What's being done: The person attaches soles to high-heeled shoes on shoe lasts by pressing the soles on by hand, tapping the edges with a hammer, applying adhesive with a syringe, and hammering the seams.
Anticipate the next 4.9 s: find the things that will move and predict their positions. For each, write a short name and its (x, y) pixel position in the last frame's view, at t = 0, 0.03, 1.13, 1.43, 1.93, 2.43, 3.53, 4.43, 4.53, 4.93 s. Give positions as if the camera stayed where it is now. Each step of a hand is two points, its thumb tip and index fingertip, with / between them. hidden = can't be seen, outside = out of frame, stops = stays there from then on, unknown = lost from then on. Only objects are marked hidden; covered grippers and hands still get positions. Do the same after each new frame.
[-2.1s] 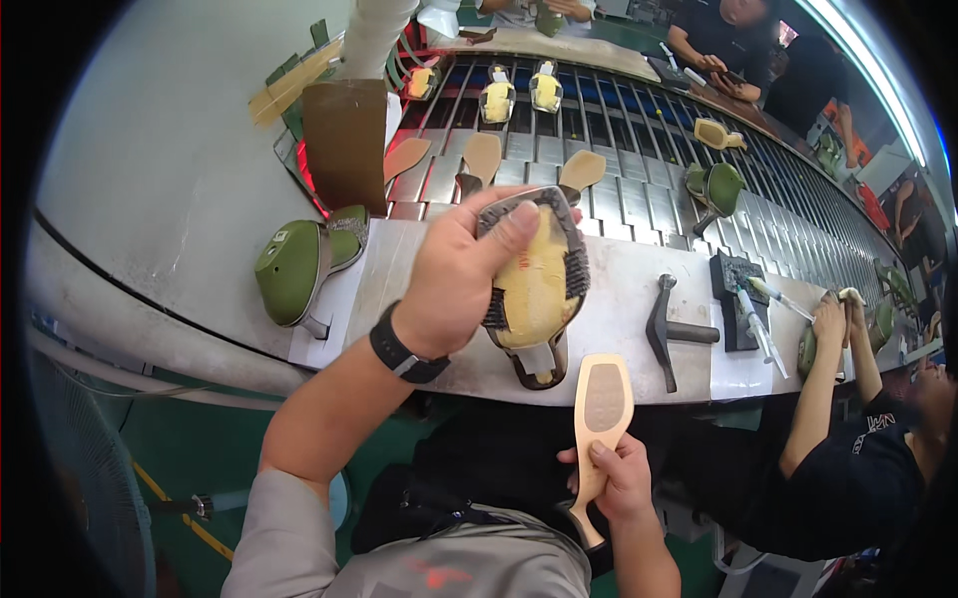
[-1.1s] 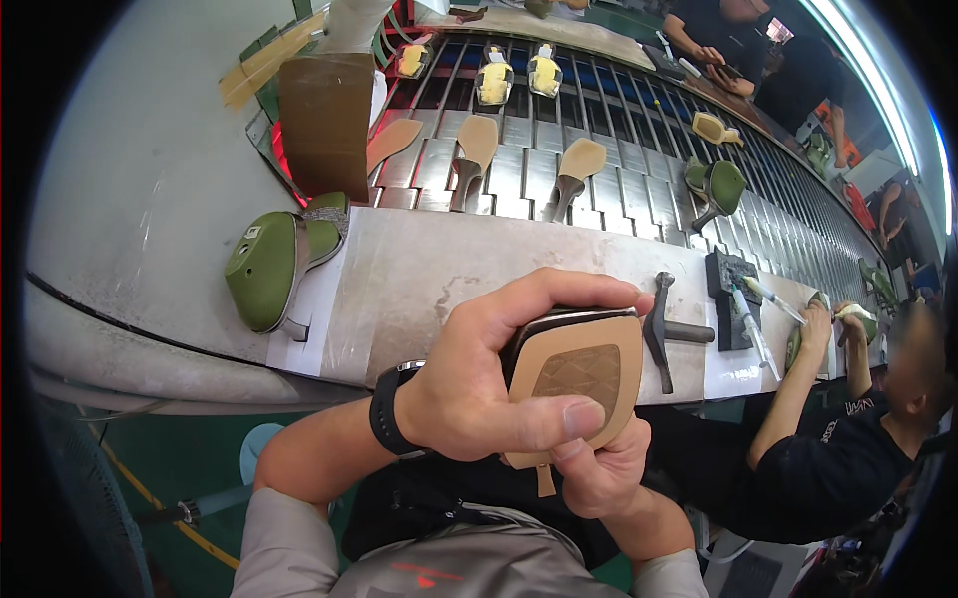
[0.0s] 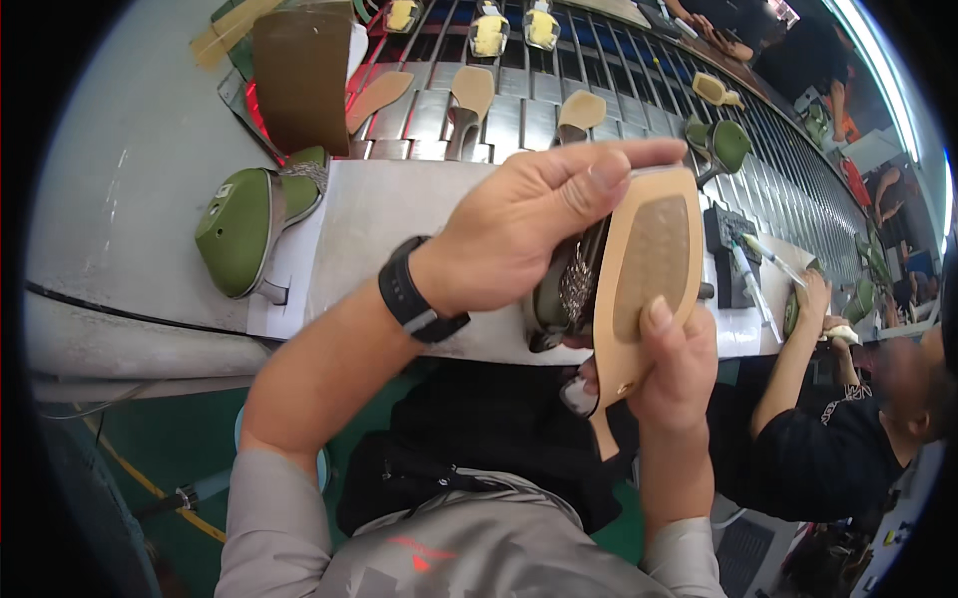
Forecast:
green shoe last with metallic sandal upper: (569, 281) (570, 281) (489, 300) (493, 291) (509, 282) (521, 267) (492, 312) (480, 305) (484, 300) (496, 286)
tan sole with metallic high heel: (644, 284) (649, 282) (489, 396) (457, 362) (490, 347) (508, 340) (540, 331) (515, 314) (522, 314) (541, 289)
left hand: (624, 160)/(666, 156) (628, 159)/(668, 152) (475, 319)/(441, 283) (415, 339)/(405, 315) (461, 335)/(463, 292) (483, 331)/(498, 313) (557, 255)/(576, 224) (522, 179)/(555, 230) (536, 167)/(564, 217) (559, 166)/(571, 182)
right hand: (650, 290)/(597, 299) (655, 285)/(601, 289) (494, 414)/(510, 421) (486, 371)/(520, 367) (526, 346)/(541, 335) (528, 342)/(548, 329) (594, 327)/(621, 253) (536, 298)/(538, 261) (547, 281)/(546, 242) (546, 234)/(574, 216)

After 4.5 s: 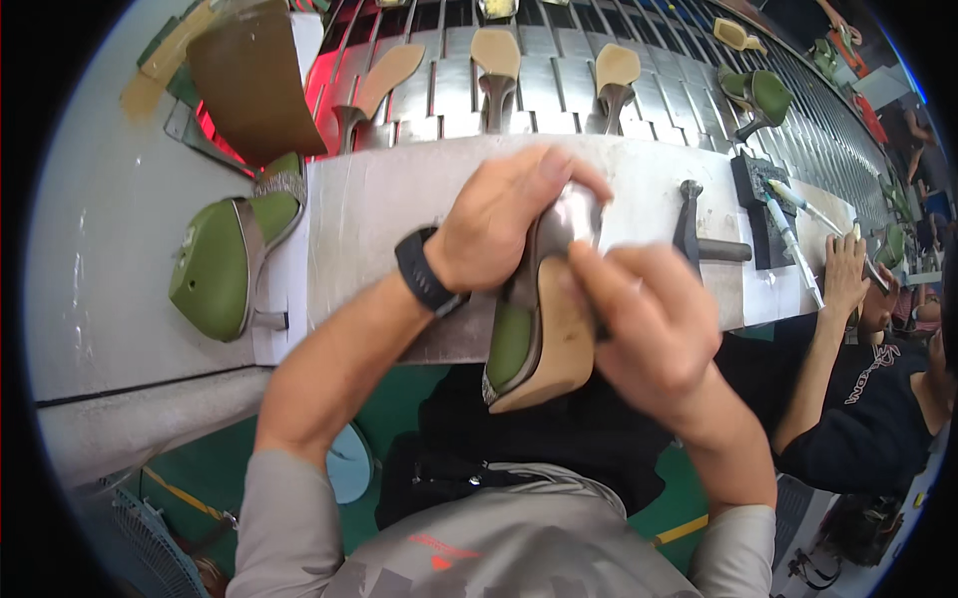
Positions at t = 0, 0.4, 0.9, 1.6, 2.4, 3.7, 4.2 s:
green shoe last with metallic sandal upper: (516, 306) (525, 278) (546, 281) (543, 296) (548, 293) (532, 276) (543, 269)
tan sole with metallic high heel: (563, 321) (578, 280) (599, 279) (593, 292) (597, 266) (541, 302) (552, 305)
left hand: (559, 141)/(596, 192) (583, 131)/(598, 148) (602, 133)/(603, 141) (556, 114)/(566, 130) (578, 114)/(584, 143) (525, 311)/(523, 299) (533, 307)/(518, 299)
right hand: (587, 277)/(585, 236) (579, 218)/(609, 192) (573, 224)/(626, 249) (571, 257)/(597, 259) (572, 275)/(605, 287) (551, 309)/(579, 297) (575, 295)/(594, 285)

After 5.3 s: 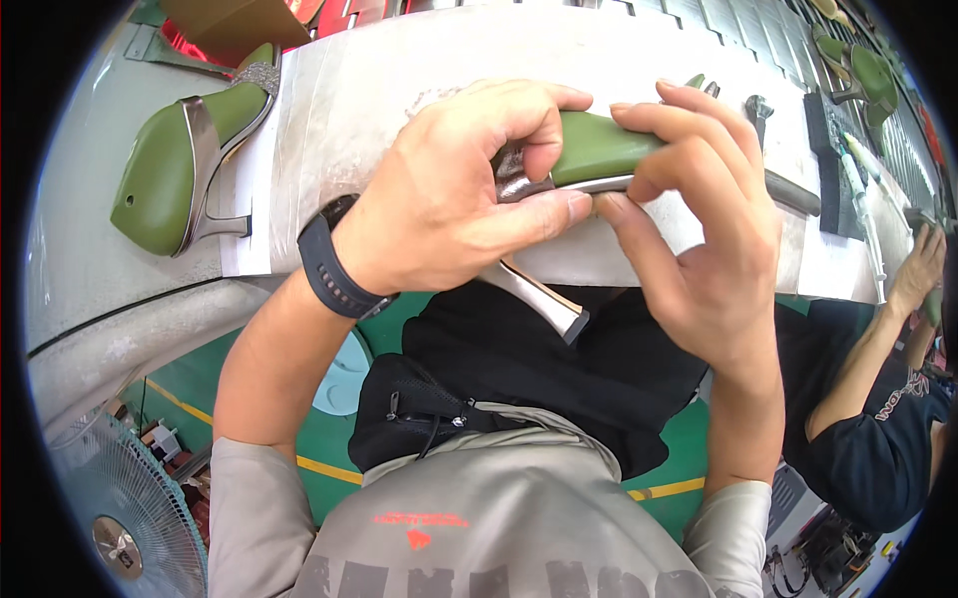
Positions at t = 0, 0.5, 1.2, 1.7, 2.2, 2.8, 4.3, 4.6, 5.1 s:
green shoe last with metallic sandal upper: (576, 149) (610, 150) (617, 166) (624, 169) (628, 174) (639, 163) (652, 207) (670, 211) (664, 211)
tan sole with metallic high heel: (596, 199) (632, 194) (642, 201) (643, 202) (638, 206) (640, 205) (696, 228) (699, 236) (687, 247)
dark cobbler's hammer: (775, 182) (752, 191) (815, 157) (810, 116) (804, 183) (722, 305) (746, 342) (769, 319) (809, 218)
left hand: (570, 202)/(521, 166) (619, 214)/(647, 72) (603, 232)/(657, 74) (603, 235)/(659, 73) (605, 234)/(656, 72) (616, 222)/(656, 74) (638, 289)/(637, 121) (635, 271)/(650, 102) (626, 278)/(642, 103)
right hand: (627, 195)/(653, 173) (778, 205)/(755, 146) (764, 154)/(735, 136) (763, 100)/(744, 99) (742, 198)/(736, 151) (654, 267)/(686, 205) (696, 342)/(714, 287) (770, 325)/(762, 276) (787, 222)/(766, 191)

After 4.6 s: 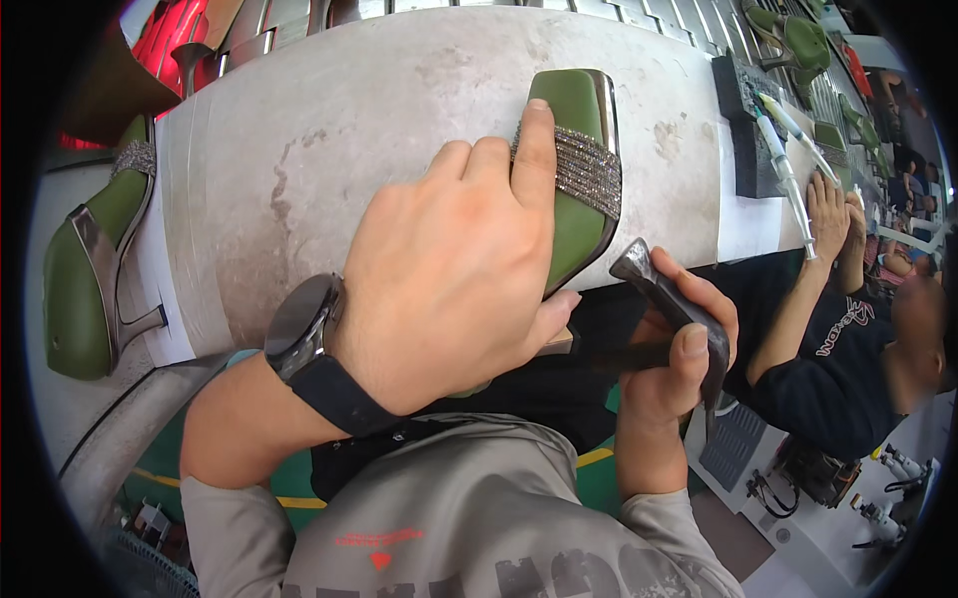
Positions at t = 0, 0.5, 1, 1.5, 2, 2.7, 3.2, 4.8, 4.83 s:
green shoe last with metallic sandal upper: (569, 227) (562, 227) (526, 209) (605, 204) (332, 356) (340, 209) (359, 205) (376, 208) (380, 207)
tan sole with metallic high heel: (603, 248) (592, 262) (552, 240) (688, 236) (610, 475) (437, 206) (432, 186) (459, 207) (466, 208)
dark cobbler's hammer: (689, 317) (728, 215) (671, 83) (851, 568) hidden (532, 525) (584, 378) (499, 67) (502, 66)
left hand: (541, 290)/(536, 111) (533, 299)/(527, 113) (507, 257)/(508, 61) (659, 295)/(755, 18) (587, 399)/(753, 375) (475, 302)/(419, 258) (438, 303)/(433, 285) (467, 323)/(454, 309) (467, 321)/(454, 307)
right hand: (690, 327)/(678, 268) (701, 224)/(675, 188) (649, 40)/(617, 43) outside/(856, 453) unknown

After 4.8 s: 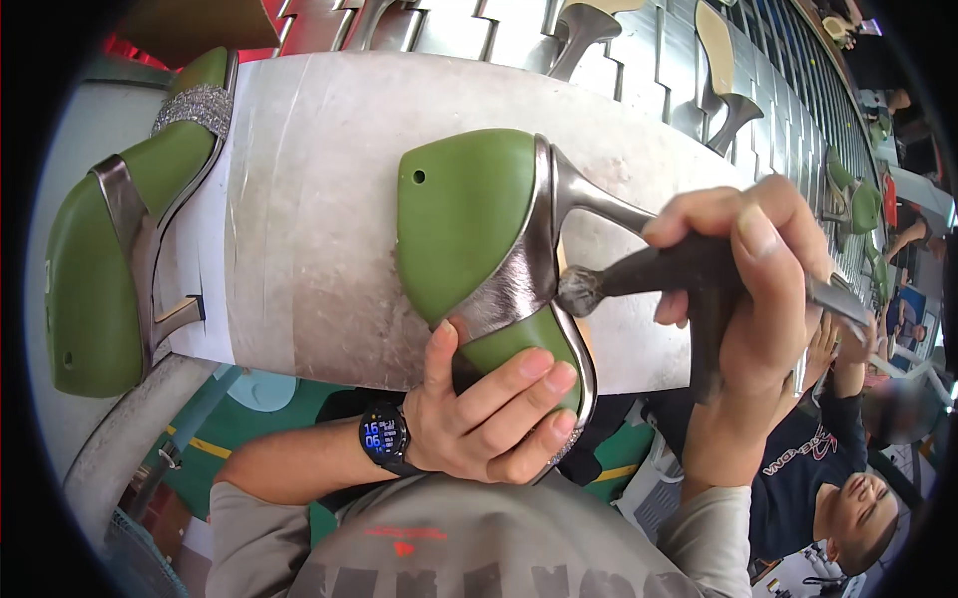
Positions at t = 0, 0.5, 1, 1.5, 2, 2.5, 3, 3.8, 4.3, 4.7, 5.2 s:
green shoe last with metallic sandal upper: (497, 284) (493, 285) (501, 298) (496, 298) (474, 293) (491, 293) (502, 297) (494, 294) (482, 298) (438, 304) (429, 301)
tan sole with metallic high heel: (581, 321) (585, 327) (578, 309) (568, 300) (550, 306) (569, 306) (581, 321) (576, 315) (564, 328) (547, 354) (537, 352)
dark cobbler's hammer: (700, 272) (692, 264) (729, 526) (679, 469) (699, 239) (712, 237) stops
left hand: (549, 412)/(557, 412) (545, 403)/(552, 405) (546, 382)/(561, 397) (548, 409)/(554, 403) (534, 410)/(536, 420) (536, 400)/(549, 418) (548, 420)/(563, 431) (546, 421)/(557, 429) (512, 401)/(532, 411) (529, 405)/(521, 437) (520, 408)/(508, 448)
right hand: (754, 200)/(706, 229) (717, 186)/(681, 232) (744, 568)/(748, 513) (733, 463)/(696, 441) (695, 279)/(699, 237) (601, 279)/(606, 164) (589, 286)/(581, 184) (591, 287)/(577, 189) (586, 271)/(573, 197) (578, 263)/(574, 213) (567, 265)/(564, 211)

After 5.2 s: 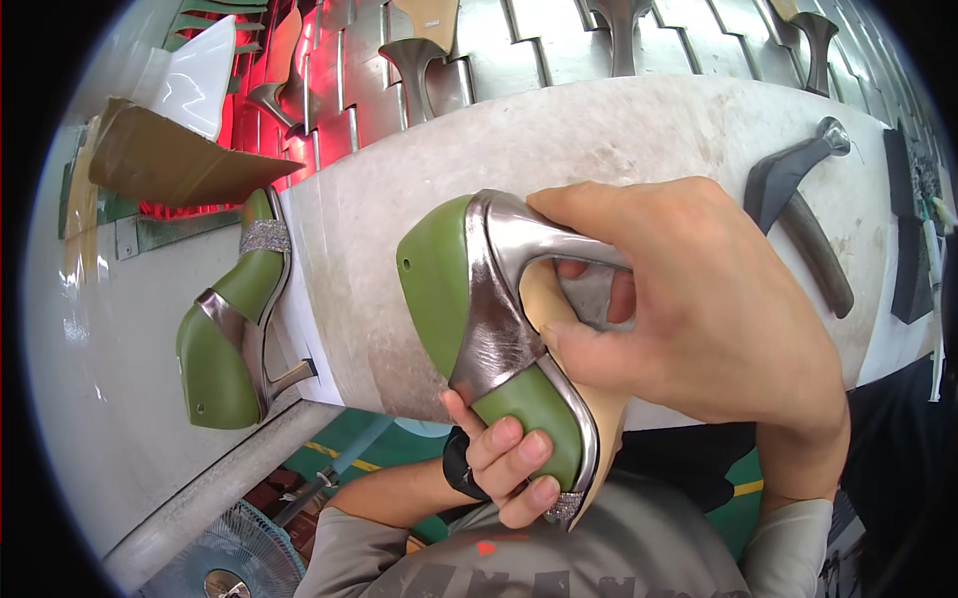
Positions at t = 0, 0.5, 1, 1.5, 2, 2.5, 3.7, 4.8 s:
green shoe last with metallic sandal upper: (491, 341) (515, 329) (509, 351) (535, 354) (544, 351) (544, 354) (557, 347) (536, 351)
tan sole with metallic high heel: (584, 386) (600, 340) (590, 359) (613, 367) (622, 369) (608, 275) (619, 266) (602, 306)
adhesive syringe with green tip: (940, 292) (940, 292) (936, 297) (729, 553) (603, 543) (670, 506) (673, 502) (660, 505)
left hand: (612, 435)/(545, 485) (619, 433)/(564, 460) (611, 443)/(555, 455) (583, 448)/(575, 469) (593, 459)/(582, 477) (597, 464)/(580, 479) (596, 466)/(584, 487) (585, 468)/(566, 480)
right hand: (584, 290)/(571, 229) (626, 247)/(602, 169) (936, 282)/(939, 248) (718, 593)/(786, 493) (584, 584)/(648, 499) (611, 360)/(599, 352) (611, 349)/(612, 358) (603, 374)/(594, 370)

